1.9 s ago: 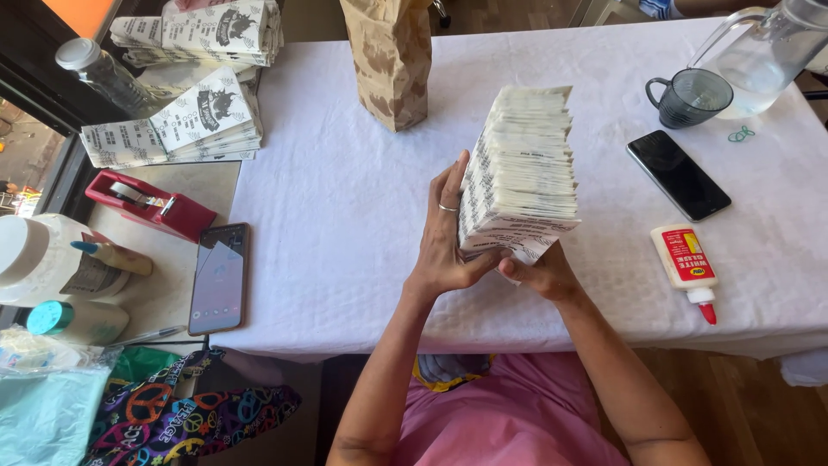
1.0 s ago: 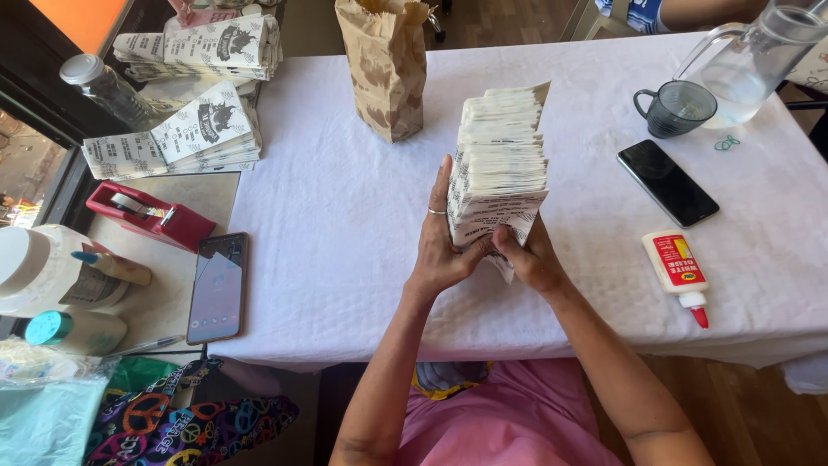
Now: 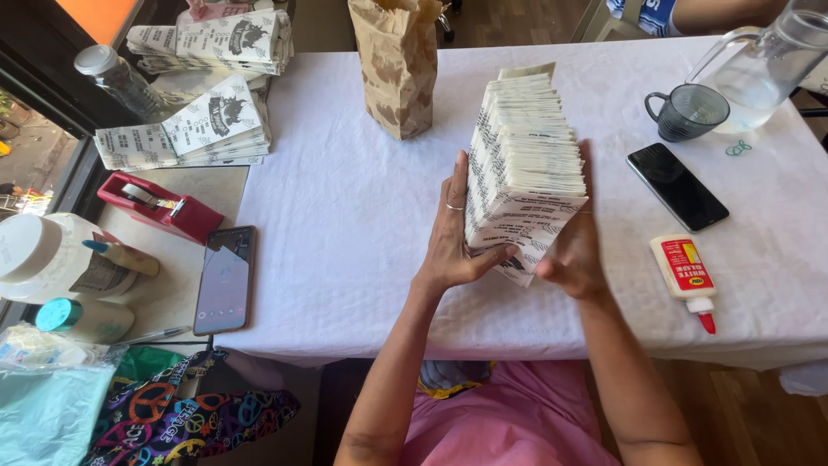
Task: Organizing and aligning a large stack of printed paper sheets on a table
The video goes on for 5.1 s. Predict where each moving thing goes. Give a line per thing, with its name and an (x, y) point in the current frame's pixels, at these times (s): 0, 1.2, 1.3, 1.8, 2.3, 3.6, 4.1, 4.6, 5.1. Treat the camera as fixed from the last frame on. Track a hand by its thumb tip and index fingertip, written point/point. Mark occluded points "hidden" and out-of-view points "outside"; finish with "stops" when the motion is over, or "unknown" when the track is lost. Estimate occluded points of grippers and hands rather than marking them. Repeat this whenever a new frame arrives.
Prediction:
stack of printed paper sheets: (524, 175) (516, 182) (520, 178) (521, 176) (523, 177) (517, 187) stops
small bunch of printed paper sheets: hidden hidden hidden hidden hidden (570, 112) (578, 123) (585, 121) (577, 123)
left hand: (517, 251)/(458, 152) (512, 246)/(458, 158) (512, 246)/(459, 159) (512, 249)/(453, 158) (516, 251)/(452, 153) (511, 253)/(462, 166) (508, 255)/(466, 176) (509, 253)/(473, 185) (510, 251)/(476, 197)
right hand: (524, 274)/(587, 134) (531, 185)/(515, 38) (545, 160)/(530, 11) (616, 90)/(536, 76) (587, 130)/(526, 147) (572, 138)/(579, 129) (541, 148)/(552, 146) (539, 144)/(553, 135) (531, 147)/(550, 144)

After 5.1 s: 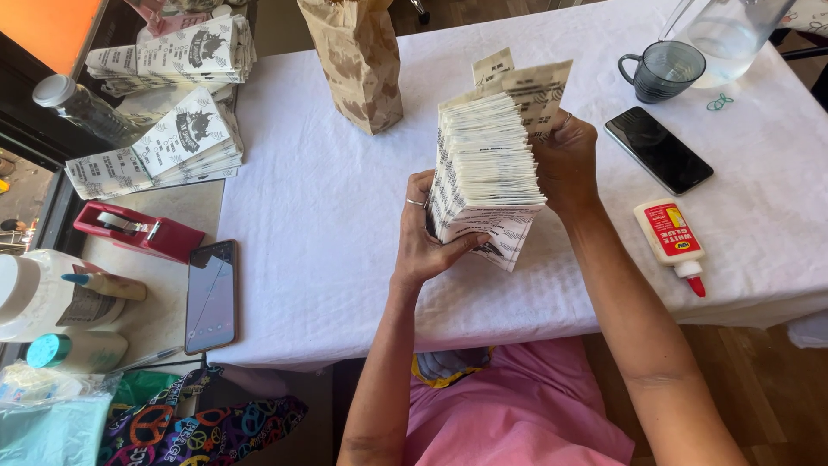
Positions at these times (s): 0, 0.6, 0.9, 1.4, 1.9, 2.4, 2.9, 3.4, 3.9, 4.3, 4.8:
small bunch of printed paper sheets: (538, 98) (670, 76) (609, 70) (505, 87) (591, 82) (513, 86) hidden hidden hidden hidden hidden
left hand: (487, 237)/(447, 186) (482, 234)/(437, 183) (485, 238)/(447, 174) (488, 238)/(437, 163) (483, 241)/(441, 188) (490, 240)/(429, 166) (482, 240)/(424, 148) (476, 239)/(422, 153) (483, 239)/(407, 150) (481, 242)/(413, 152) (477, 240)/(414, 155)
right hand: (494, 129)/(514, 123) (712, 37)/(761, 9) (598, 72)/(625, 63) (483, 143)/(505, 139) (597, 78)/(617, 95) (499, 144)/(510, 138) (504, 256)/(464, 191) (468, 249)/(466, 186) (471, 262)/(466, 200) (553, 222)/(502, 104) (631, 135)/(517, 14)

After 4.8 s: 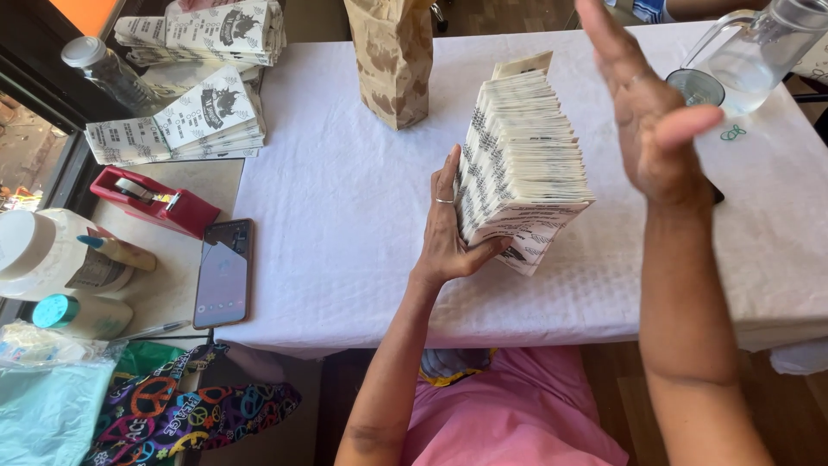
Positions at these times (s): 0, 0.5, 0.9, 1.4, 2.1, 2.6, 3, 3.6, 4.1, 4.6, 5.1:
stack of printed paper sheets: (520, 171) (513, 167) (518, 170) (517, 177) (516, 160) (515, 154) (512, 155) (515, 151) (515, 163) (513, 154) (522, 168)
printed paper sheet: hidden hidden hidden (649, 97) (600, 212) (567, 228) (567, 212) (526, 212) hidden hidden hidden
left hand: (505, 240)/(452, 151) (504, 240)/(455, 156) (503, 242)/(459, 157) (501, 240)/(461, 157) (503, 234)/(451, 149) (510, 233)/(453, 153) (508, 226)/(455, 156) (514, 250)/(463, 154) (507, 226)/(464, 152) (500, 217)/(463, 155) (505, 233)/(471, 162)
right hand: (702, 142)/(585, 21) (515, 247)/(513, 194) (572, 95)/(552, 77) (702, 74)/(725, 75) (660, 188)/(681, 179) (612, 203)/(634, 192) (596, 191)/(627, 180) (546, 196)/(593, 178) (491, 250)/(548, 196) (493, 237)/(531, 187) (491, 242)/(496, 223)

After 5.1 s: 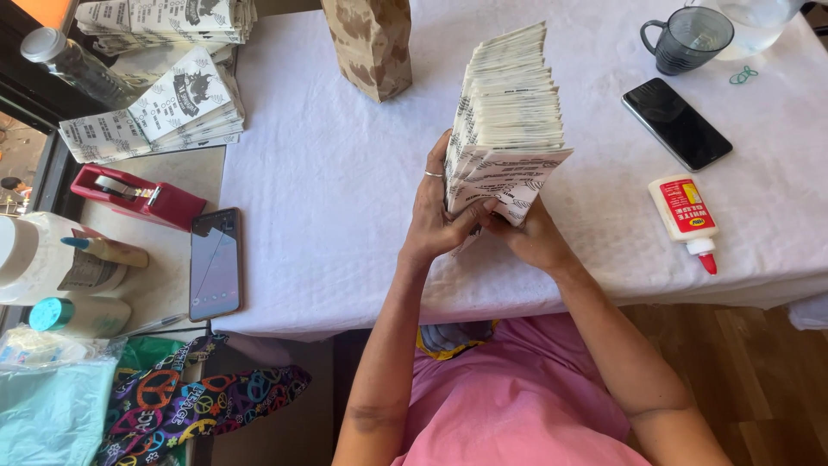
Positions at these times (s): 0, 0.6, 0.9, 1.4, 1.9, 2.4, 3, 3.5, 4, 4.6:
stack of printed paper sheets: (507, 132) (504, 130) (500, 124) (505, 137) (493, 130) (502, 123) (498, 128) (497, 141) (505, 203) (536, 204)
left hand: (493, 203)/(453, 129) (491, 203)/(449, 119) (490, 201)/(446, 119) (487, 211)/(454, 120) (491, 207)/(437, 101) (498, 163)/(448, 82) (502, 162)/(433, 87) (495, 168)/(463, 116) (514, 197)/(494, 158) (540, 216)/(517, 181)
right hand: (481, 213)/(484, 193) (499, 239)/(579, 88) (491, 230)/(531, 97) (479, 214)/(478, 178) (483, 187)/(503, 135) (495, 209)/(537, 107) (503, 169)/(505, 115) (497, 201)/(510, 161) (515, 222)/(531, 201) (515, 238)/(538, 203)

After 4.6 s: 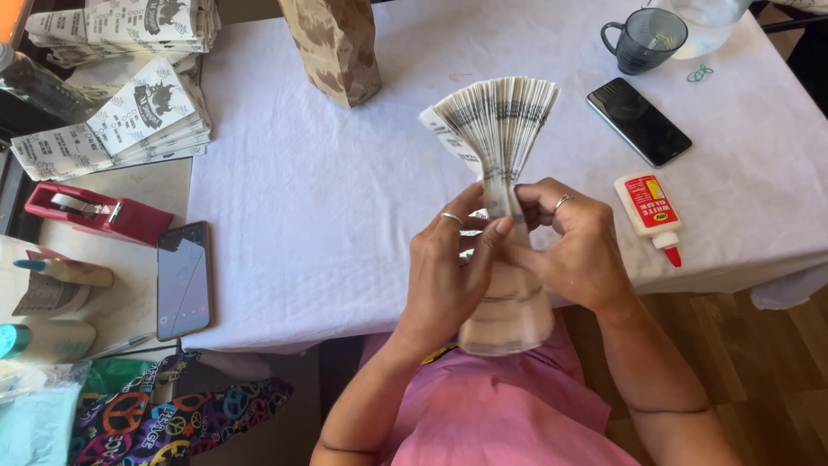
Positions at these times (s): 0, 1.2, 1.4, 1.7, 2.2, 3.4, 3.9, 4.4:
stack of printed paper sheets: (499, 207) (495, 210) (487, 208) (445, 213) (453, 224) (474, 160) (464, 142) (475, 158)
left hand: (502, 220)/(479, 185) (480, 217)/(475, 187) (462, 210)/(463, 183) (413, 198)/(412, 182) (418, 220)/(420, 195) (468, 223)/(445, 151) (469, 203)/(436, 138) (480, 222)/(411, 140)
right hand: (482, 242)/(502, 206) (488, 227)/(501, 205) (511, 207)/(514, 192) (608, 177)/(610, 144) (464, 218)/(462, 188) (469, 234)/(470, 161) (483, 206)/(481, 152) (475, 243)/(459, 201)

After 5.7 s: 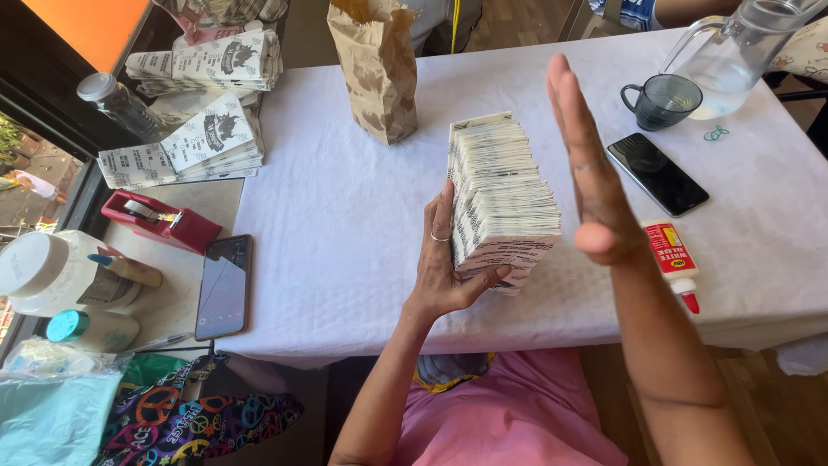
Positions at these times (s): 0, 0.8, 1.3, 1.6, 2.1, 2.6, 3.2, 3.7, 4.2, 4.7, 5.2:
stack of printed paper sheets: (502, 201) (505, 207) (503, 201) (502, 206) (500, 201) (502, 205) (500, 204) (501, 208) (501, 213) (497, 211) (486, 212)
right hand: (600, 250)/(565, 83) (504, 115)/(498, 108) (516, 111)/(507, 100) (525, 106)/(504, 102) (546, 208)/(524, 164) (538, 189)/(529, 193) (540, 198)/(529, 204) (537, 192)/(527, 199) (525, 189)/(536, 198) (518, 196)/(519, 189) (530, 200)/(539, 182)

